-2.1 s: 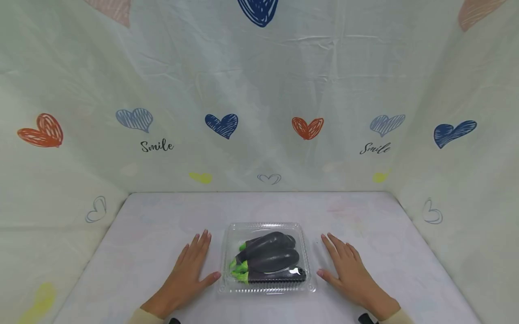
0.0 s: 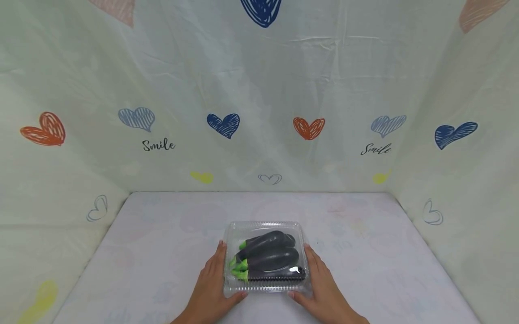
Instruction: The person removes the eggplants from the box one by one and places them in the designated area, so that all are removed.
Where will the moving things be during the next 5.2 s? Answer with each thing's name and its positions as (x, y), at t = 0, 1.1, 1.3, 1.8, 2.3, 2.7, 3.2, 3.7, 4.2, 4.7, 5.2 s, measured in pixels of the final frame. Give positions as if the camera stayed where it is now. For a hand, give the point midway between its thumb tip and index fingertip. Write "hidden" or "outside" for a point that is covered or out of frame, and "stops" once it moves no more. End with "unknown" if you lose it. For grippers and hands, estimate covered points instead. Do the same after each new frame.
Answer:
left hand: (235, 270) (232, 264) (231, 265) (229, 266) (229, 266) (228, 266) (227, 266) stops
right hand: (294, 270) (294, 267) (295, 267) (294, 266) (294, 266) (293, 265) (294, 265) (294, 265) (294, 263) stops

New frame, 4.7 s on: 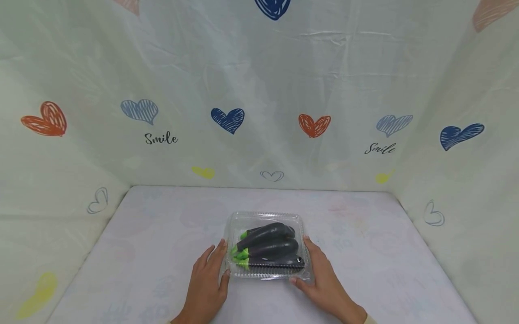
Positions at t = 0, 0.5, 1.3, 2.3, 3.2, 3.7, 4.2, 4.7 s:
right hand: (296, 259) (296, 257) (298, 259) (303, 257) stops

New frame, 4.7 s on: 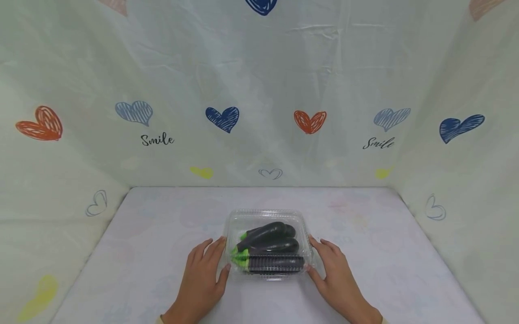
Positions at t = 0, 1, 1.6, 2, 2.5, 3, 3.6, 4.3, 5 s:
slender purple eggplant: (261, 235) (261, 235) (261, 235) (261, 235) (261, 235) (261, 235) (259, 240) (259, 245) (261, 252)
purple eggplant with green stem: (268, 248) (268, 248) (268, 248) (268, 248) (268, 248) (268, 248) (268, 254) (268, 258) (271, 267)
left hand: (224, 255) (224, 246) (223, 240) (219, 245) (218, 247) (220, 247) (219, 251) (220, 257) (221, 264)
right hand: (306, 254) (307, 248) (308, 243) (309, 236) (307, 227) (307, 222) (306, 216) (302, 219) (300, 224)

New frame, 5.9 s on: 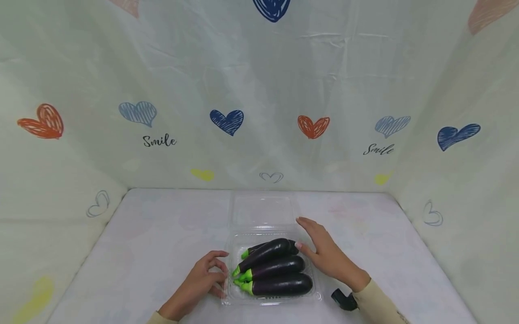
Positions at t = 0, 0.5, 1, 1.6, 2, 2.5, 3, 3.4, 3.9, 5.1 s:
slender purple eggplant: (264, 253) (264, 253) (265, 254) (265, 255) (265, 256) (265, 255) (266, 254) (268, 251) (279, 244) (319, 217)
right hand: (295, 234) (278, 249) (273, 254) (274, 248) (274, 249) (275, 250) (274, 250) (277, 248) (292, 240) (333, 219)

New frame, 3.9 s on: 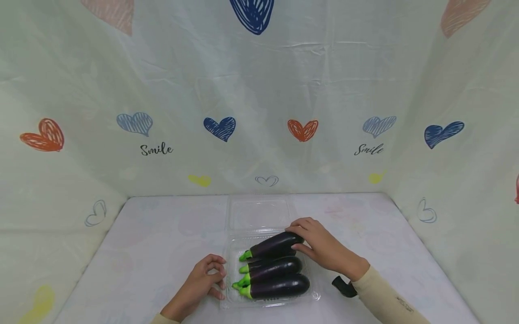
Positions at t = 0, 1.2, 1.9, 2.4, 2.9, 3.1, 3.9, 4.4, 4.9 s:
slender purple eggplant: (274, 245) (313, 217) (321, 210) (323, 206) (321, 209) stops
right hand: (287, 241) (326, 219) (333, 211) (335, 208) (333, 210) (332, 211) (329, 209) (330, 209) (320, 218)

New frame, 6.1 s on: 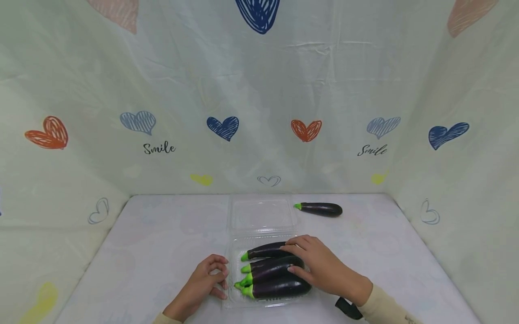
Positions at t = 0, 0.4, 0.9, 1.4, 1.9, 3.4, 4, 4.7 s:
purple eggplant with green stem: (272, 270) (272, 270) (273, 270) (273, 269) (274, 268) (290, 249) (310, 237) (325, 228)
right hand: (283, 262) (279, 269) (279, 272) (279, 270) (280, 271) (299, 252) (318, 239) (334, 231)

